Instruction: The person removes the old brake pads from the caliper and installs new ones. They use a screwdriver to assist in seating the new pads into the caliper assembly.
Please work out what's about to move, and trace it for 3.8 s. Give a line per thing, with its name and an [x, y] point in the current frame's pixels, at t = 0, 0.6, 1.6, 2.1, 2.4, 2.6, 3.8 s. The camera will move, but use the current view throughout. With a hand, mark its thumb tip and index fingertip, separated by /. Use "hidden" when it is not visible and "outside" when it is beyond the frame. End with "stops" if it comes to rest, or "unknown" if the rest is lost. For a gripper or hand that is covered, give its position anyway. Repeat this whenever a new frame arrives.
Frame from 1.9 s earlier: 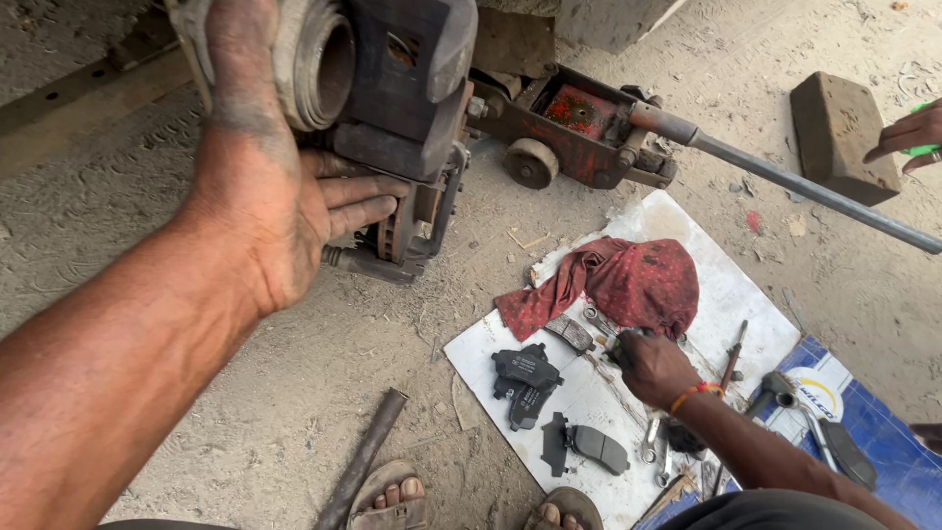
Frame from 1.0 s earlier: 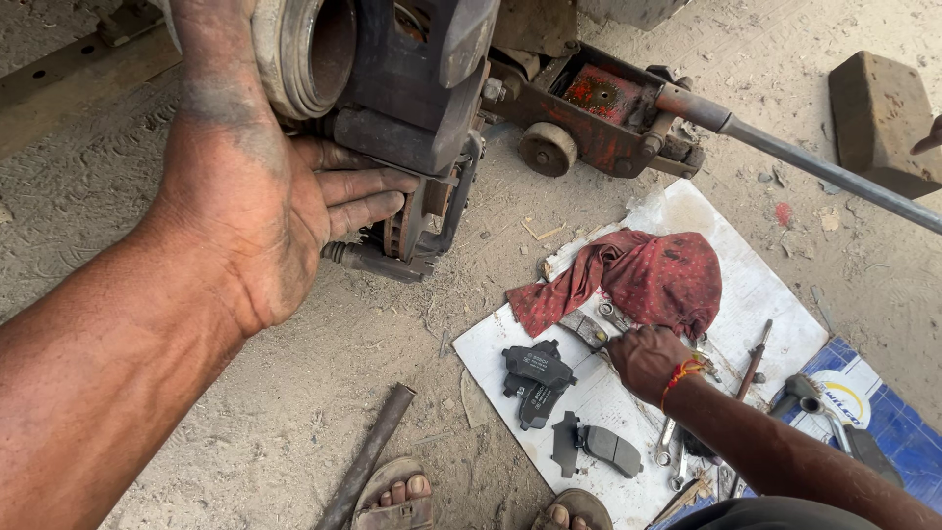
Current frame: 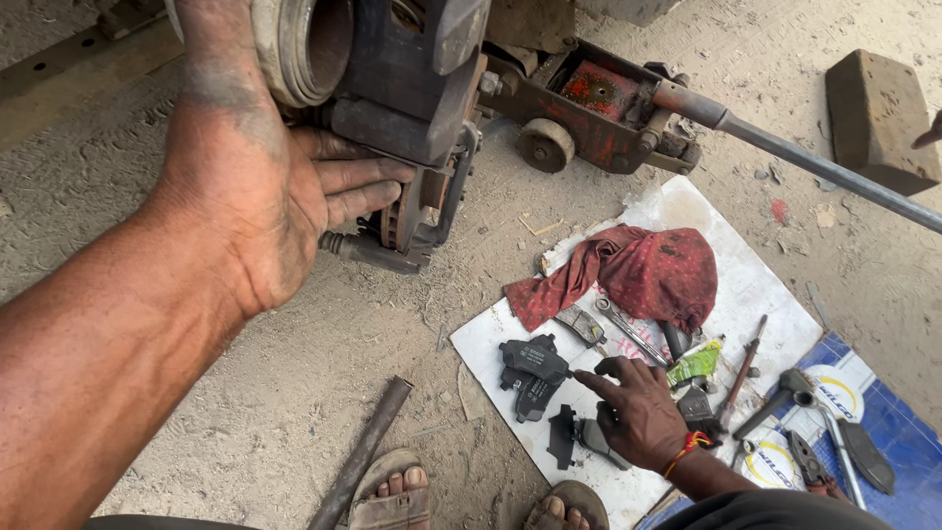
dark brake pad: [534, 358] [534, 358] [534, 358] [512, 358] [514, 362] [511, 361] [504, 258]
metal brake caliper: [368, 62] [366, 65] [380, 51] [376, 53] [371, 65] [380, 67] [359, 30]
left hand: outside/[317, 49] outside/[294, 56] outside/[325, 63] outside/[326, 58] outside/[322, 25] outside/[326, 36] outside/[338, 77]
right hand: [608, 410]/[574, 368] [594, 417]/[575, 383] [549, 362]/[516, 324] [518, 390]/[489, 338] [519, 385]/[492, 349] [512, 384]/[491, 349] [536, 254]/[552, 244]

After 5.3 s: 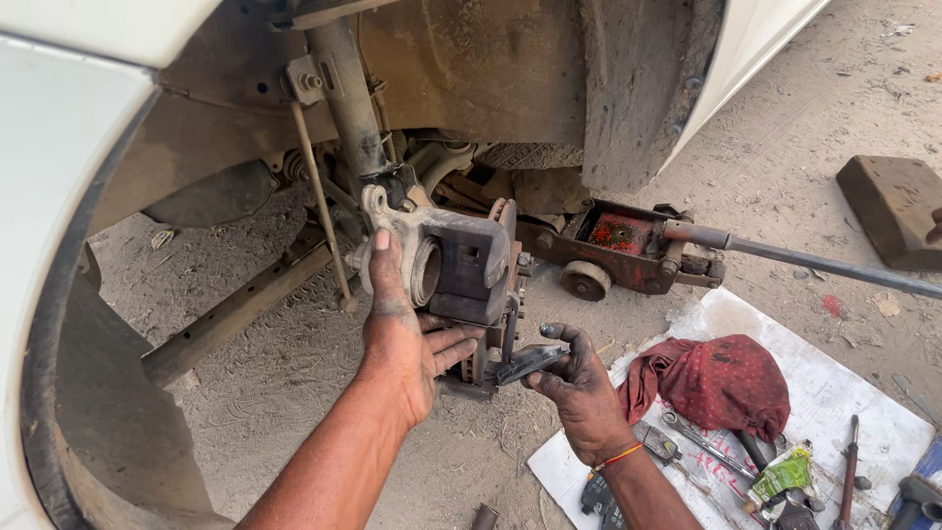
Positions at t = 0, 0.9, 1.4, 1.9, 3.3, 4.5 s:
dark brake pad: [531, 364] [516, 359] [503, 359] stops
right hand: [529, 377]/[542, 334] [503, 376]/[553, 328] [502, 377]/[547, 334] [479, 376]/[550, 332] [495, 390]/[553, 314] [498, 379]/[539, 322]

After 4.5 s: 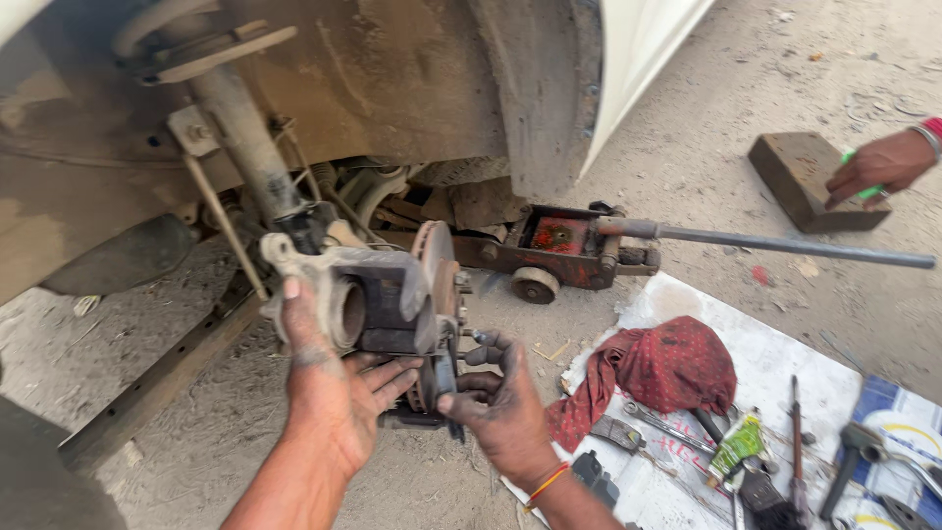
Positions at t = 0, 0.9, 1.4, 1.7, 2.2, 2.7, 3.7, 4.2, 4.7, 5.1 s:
dark brake pad: [446, 377] [466, 373] [464, 372] [462, 377] [472, 380] [466, 377] [469, 369] [468, 365] [465, 359] [466, 356]
metal brake caliper: [365, 300] [372, 291] [374, 289] [388, 284] [393, 284] [396, 284] [361, 300] stops
left hand: [288, 281]/[350, 313] [294, 287]/[366, 305] [295, 284]/[364, 296] [309, 279]/[362, 304] [314, 277]/[351, 300] [305, 283]/[354, 290] [285, 281]/[338, 311] [288, 277]/[342, 313] stops
right hand: [442, 403]/[477, 336] [463, 394]/[505, 311] [465, 396]/[505, 306] [465, 399]/[500, 305] [474, 405]/[496, 321] [463, 403]/[490, 312] [452, 397]/[511, 327] [456, 389]/[505, 328] [455, 386]/[492, 335] [459, 388]/[493, 335]

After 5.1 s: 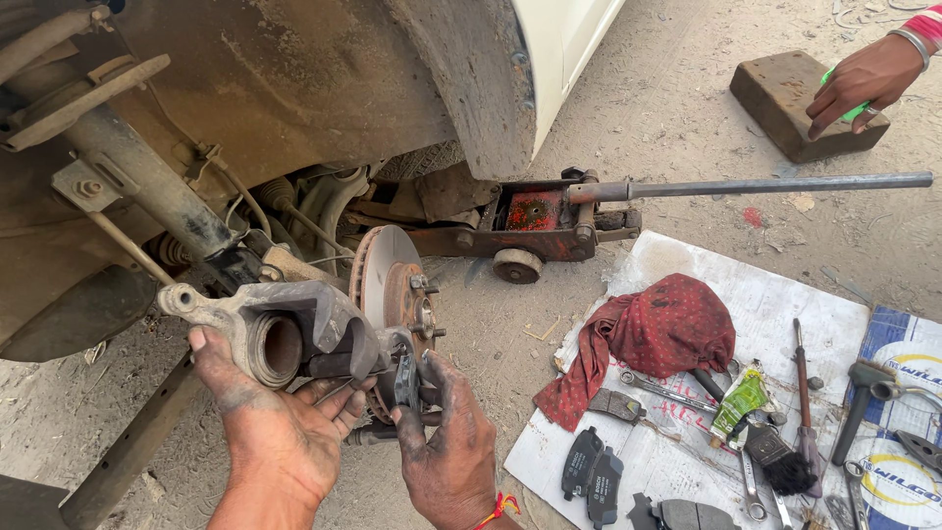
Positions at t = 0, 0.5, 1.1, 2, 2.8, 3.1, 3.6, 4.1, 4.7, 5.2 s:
dark brake pad: [406, 381] [404, 382] [437, 387] [454, 393] [445, 395] [454, 389] [463, 388] [451, 407] [440, 409] [428, 405]
metal brake caliper: [290, 336] [296, 335] [303, 334] [303, 332] [304, 327] [314, 317] [301, 329] [313, 324] stops
left hand: [190, 340]/[289, 357] [192, 341]/[295, 338] [199, 344]/[296, 345] [203, 347]/[306, 343] [207, 337]/[309, 325] [216, 334]/[313, 332] [178, 351]/[299, 324] [201, 347]/[303, 311] [212, 346]/[295, 334] [211, 343]/[299, 338]
right hand: [403, 415]/[433, 355] [401, 415]/[430, 350] [448, 396]/[473, 330] [453, 411]/[478, 363] [444, 421]/[448, 349] [455, 414]/[465, 345] [466, 413]/[476, 334] [452, 434]/[462, 363] [433, 441]/[436, 368] [417, 426]/[431, 365]

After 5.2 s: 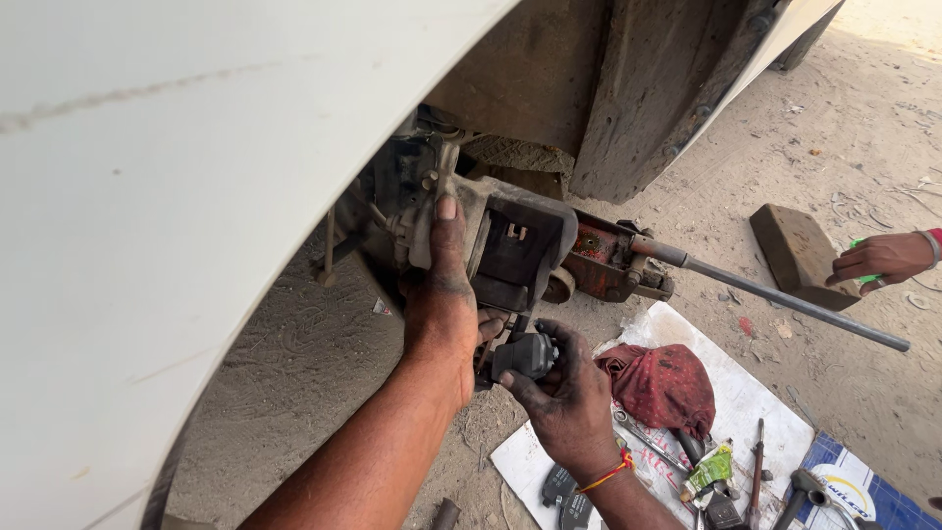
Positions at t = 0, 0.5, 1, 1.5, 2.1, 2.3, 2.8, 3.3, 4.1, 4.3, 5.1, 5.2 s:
dark brake pad: [523, 358] [523, 342] [520, 337] [515, 333] [510, 326] [512, 333] [514, 323] [510, 357] [521, 346] [516, 340] [510, 342] [515, 335]
metal brake caliper: [495, 240] [485, 247] [470, 251] [465, 251] [461, 245] [467, 246] [481, 241] [498, 246] [491, 253] [487, 243] [461, 251] [465, 247]
left hand: [451, 203]/[424, 250] [447, 211]/[446, 258] [423, 216]/[432, 263] [416, 207]/[442, 237] [434, 222]/[429, 280] [447, 213]/[445, 276] [457, 206]/[478, 278] [465, 208]/[486, 277] [465, 219]/[480, 274] [460, 218]/[475, 275] [438, 216]/[452, 289] [442, 210]/[453, 288]
right hand: [505, 373]/[539, 324] [498, 368]/[541, 324] [501, 359]/[529, 340] [493, 359]/[529, 353] [489, 355]/[520, 334] [488, 363]/[515, 334] [496, 352]/[540, 336] [508, 346]/[549, 317] [504, 350]/[542, 345] [511, 363]/[525, 365] [513, 375]/[515, 365] [514, 374]/[521, 361]

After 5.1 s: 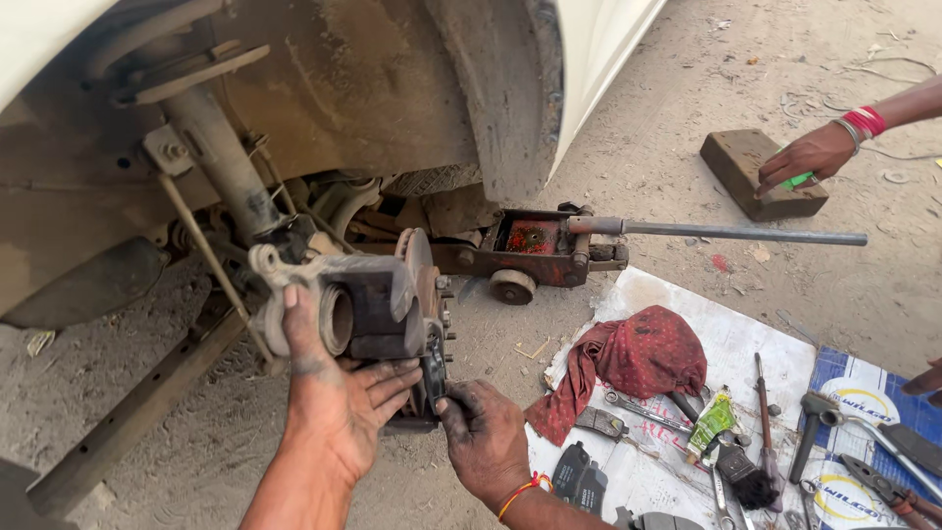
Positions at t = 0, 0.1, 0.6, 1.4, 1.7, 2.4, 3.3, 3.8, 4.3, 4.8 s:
metal brake caliper: [346, 306] [348, 301] [345, 300] [334, 320] [338, 319] [339, 315] [306, 346] [316, 333] [333, 328] [331, 324]
left hand: [287, 295]/[366, 336] [287, 290]/[367, 334] [281, 294]/[364, 335] [272, 298]/[364, 358] [279, 298]/[363, 344] [278, 299]/[368, 362] [259, 303]/[345, 396] [264, 297]/[362, 371] [281, 292]/[363, 333] [281, 293]/[362, 354]
right hand: [441, 400]/[446, 387] [440, 399]/[449, 383] [431, 396]/[454, 373] [423, 397]/[450, 390] [430, 395]/[455, 393] [432, 399]/[452, 392] [441, 398]/[452, 400] [435, 401]/[462, 401] [437, 401]/[458, 389] [442, 394]/[447, 375]

